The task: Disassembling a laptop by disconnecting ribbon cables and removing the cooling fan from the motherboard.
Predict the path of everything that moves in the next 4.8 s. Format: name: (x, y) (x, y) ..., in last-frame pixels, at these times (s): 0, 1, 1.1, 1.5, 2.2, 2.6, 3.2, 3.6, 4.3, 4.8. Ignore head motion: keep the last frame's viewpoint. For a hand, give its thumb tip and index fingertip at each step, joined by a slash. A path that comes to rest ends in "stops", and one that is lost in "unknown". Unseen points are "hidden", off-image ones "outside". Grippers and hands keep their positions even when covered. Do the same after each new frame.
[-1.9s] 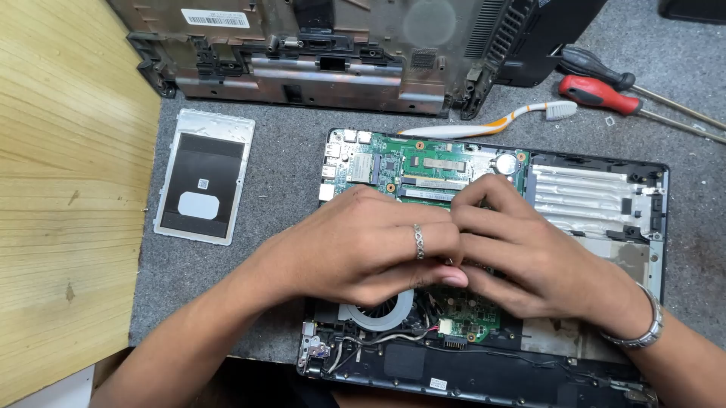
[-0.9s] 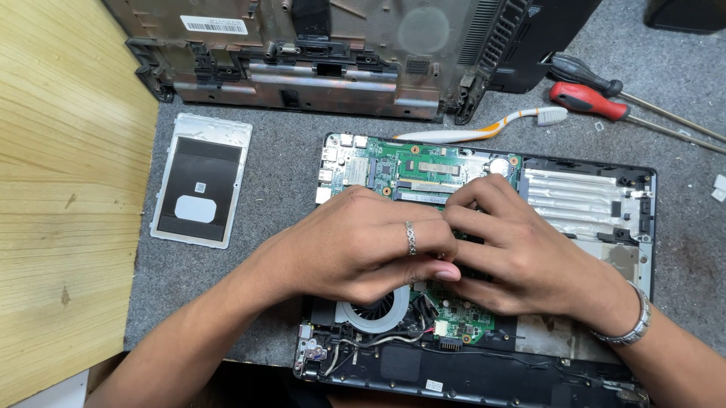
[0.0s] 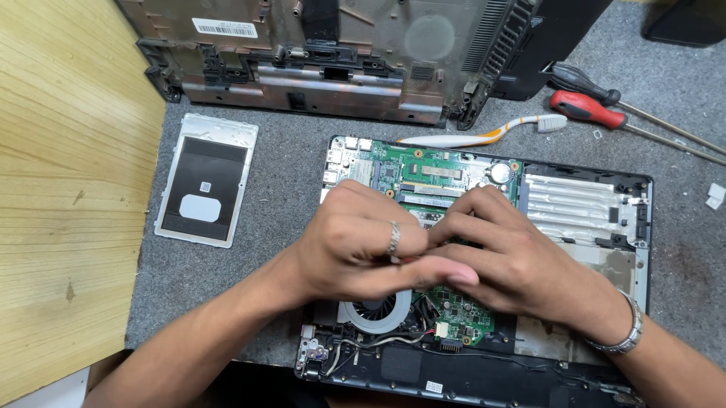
small red precision screwdriver: (406, 260) hidden hidden hidden (449, 268) (456, 274) (428, 260) (410, 250) (411, 194) (419, 196)
left hand: (460, 274)/(375, 262) (471, 280)/(405, 263) (470, 282)/(412, 263) (479, 286)/(419, 271) (471, 298)/(442, 264) (467, 284)/(440, 262) (471, 272)/(431, 261) (465, 274)/(403, 257) (420, 204)/(416, 197) (426, 206)/(424, 199)
right hand: (442, 277)/(433, 254) (460, 279)/(433, 257) (460, 281)/(430, 256) (451, 289)/(439, 261) (458, 283)/(448, 270) (453, 282)/(451, 263) (445, 269)/(452, 255) (442, 270)/(441, 257) (439, 233)/(426, 217) (438, 231)/(430, 216)

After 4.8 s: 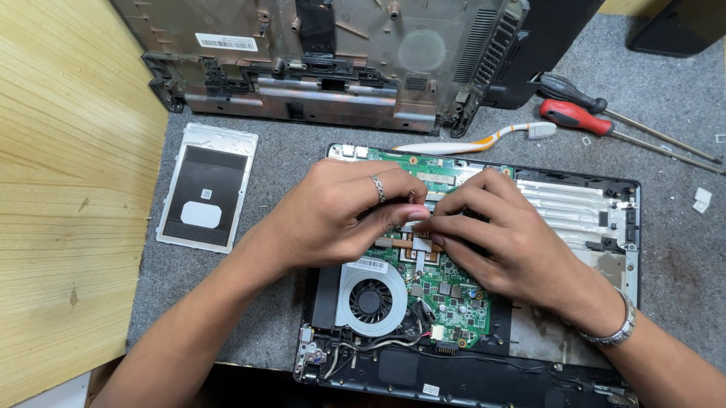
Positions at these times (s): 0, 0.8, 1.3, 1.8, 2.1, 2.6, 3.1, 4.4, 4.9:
small red precision screwdriver: (412, 202) (423, 220) (419, 219) (422, 214) (421, 215) (419, 216) (418, 218) (435, 211) (437, 239)
left hand: (419, 211)/(417, 204) (443, 244)/(451, 201) (448, 216)/(401, 218) (438, 216)/(398, 217) (429, 232)/(427, 223) (434, 241)/(440, 226) (443, 252)/(448, 203) (435, 226)/(446, 201) (447, 232)/(386, 237)
right hand: (432, 235)/(424, 221) (434, 229)/(417, 226) (445, 220)/(426, 221) (414, 231)/(425, 219) (437, 222)/(420, 221) (439, 226)/(404, 213) (423, 241)/(413, 226) (431, 221)/(411, 214) (413, 239)/(414, 232)

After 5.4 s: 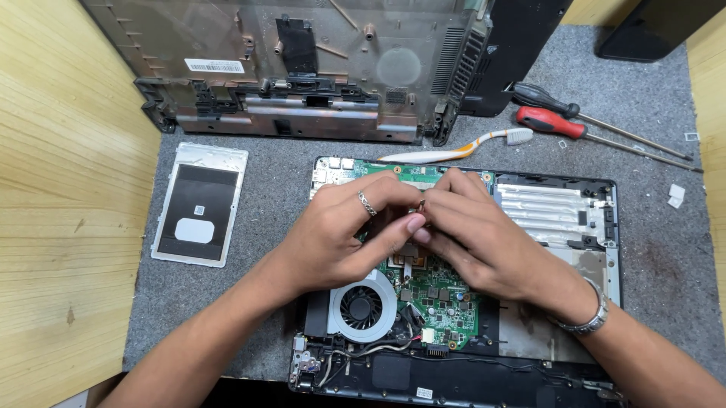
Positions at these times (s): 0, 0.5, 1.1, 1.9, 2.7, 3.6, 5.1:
small red precision screwdriver: (417, 211) (425, 215) (431, 214) (442, 219) (454, 228) (445, 229) (447, 220)
left hand: (417, 221)/(423, 206) (419, 220)/(422, 204) (428, 225)/(430, 211) (438, 227)/(443, 216) (465, 237)/(467, 227) (462, 239)/(442, 230) (451, 239)/(468, 209)
right hand: (415, 234)/(430, 242) (434, 233)/(436, 239) (441, 235)/(437, 236) (445, 237)/(451, 240) (461, 229)/(440, 244) (441, 259)/(436, 244) (447, 230)/(434, 222)

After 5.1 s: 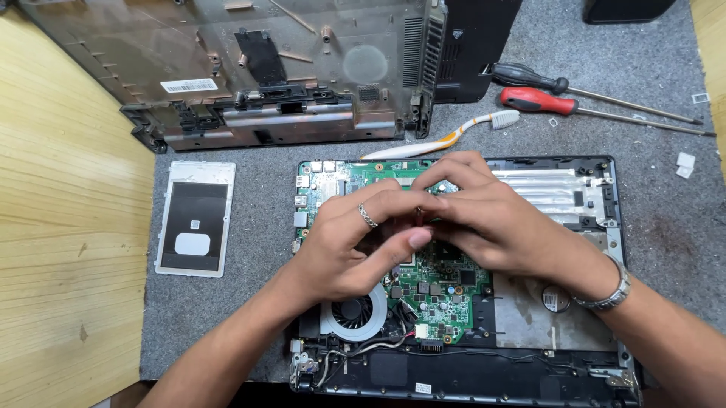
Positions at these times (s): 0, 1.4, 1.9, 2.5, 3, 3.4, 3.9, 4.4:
small red precision screwdriver: (417, 216) (342, 194) (341, 195) (332, 192) (304, 187) (358, 226) stops
left hand: (422, 235)/(438, 203) (361, 177)/(326, 195) (363, 179)/(327, 196) (349, 175)/(318, 190) (308, 165)/(294, 177) (397, 244)/(400, 226) (402, 235)/(388, 243) (395, 278)/(405, 217)
right hand: (428, 225)/(414, 218) (411, 242)/(418, 230) stops

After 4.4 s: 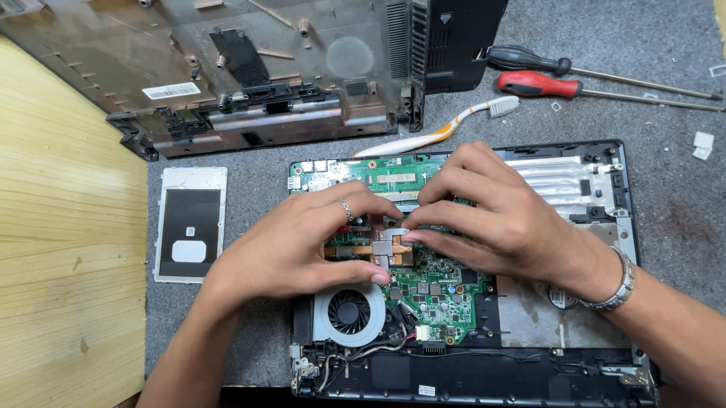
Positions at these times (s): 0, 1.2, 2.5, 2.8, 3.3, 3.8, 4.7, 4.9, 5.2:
left hand: (388, 282)/(398, 217) (346, 270)/(340, 254) (358, 265)/(352, 253) (356, 263)/(356, 241) (349, 341)/(343, 274) (347, 347)/(350, 263) (352, 347)/(347, 264) (354, 345)/(347, 263) (316, 283)/(321, 233)
right hand: (407, 240)/(410, 219) (412, 232)/(407, 216) (411, 243)/(415, 233) (410, 239)/(416, 232) (407, 235)/(423, 226) (406, 234)/(426, 225) (408, 235)/(428, 229) (408, 234)/(426, 229) (408, 234)/(424, 225)

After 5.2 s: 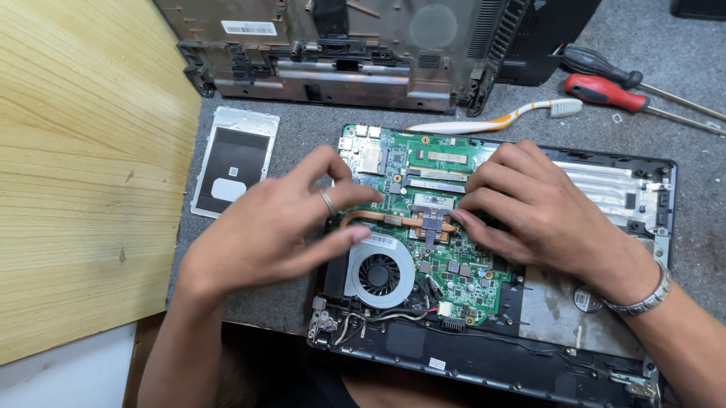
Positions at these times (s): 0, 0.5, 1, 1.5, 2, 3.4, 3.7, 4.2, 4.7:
small red precision screwdriver: hidden (348, 158) (324, 160) (320, 176) (322, 194) (302, 210) (304, 212) (309, 215) (302, 215)
left hand: (366, 237)/(373, 194) (338, 159)/(374, 158) (331, 165)/(335, 177) (320, 181)/(327, 188) (327, 203)/(329, 203) (315, 218)/(323, 203) (317, 218)/(306, 219) (319, 228)/(302, 218) (310, 222)/(307, 219)
right hand: (452, 213)/(469, 207) (451, 216)/(468, 208) (454, 220)/(466, 211) (465, 222)/(471, 213) (463, 224)/(470, 215) (331, 226)/(354, 217) (322, 226)/(337, 213) (326, 225)/(339, 222) (334, 220)/(327, 228)

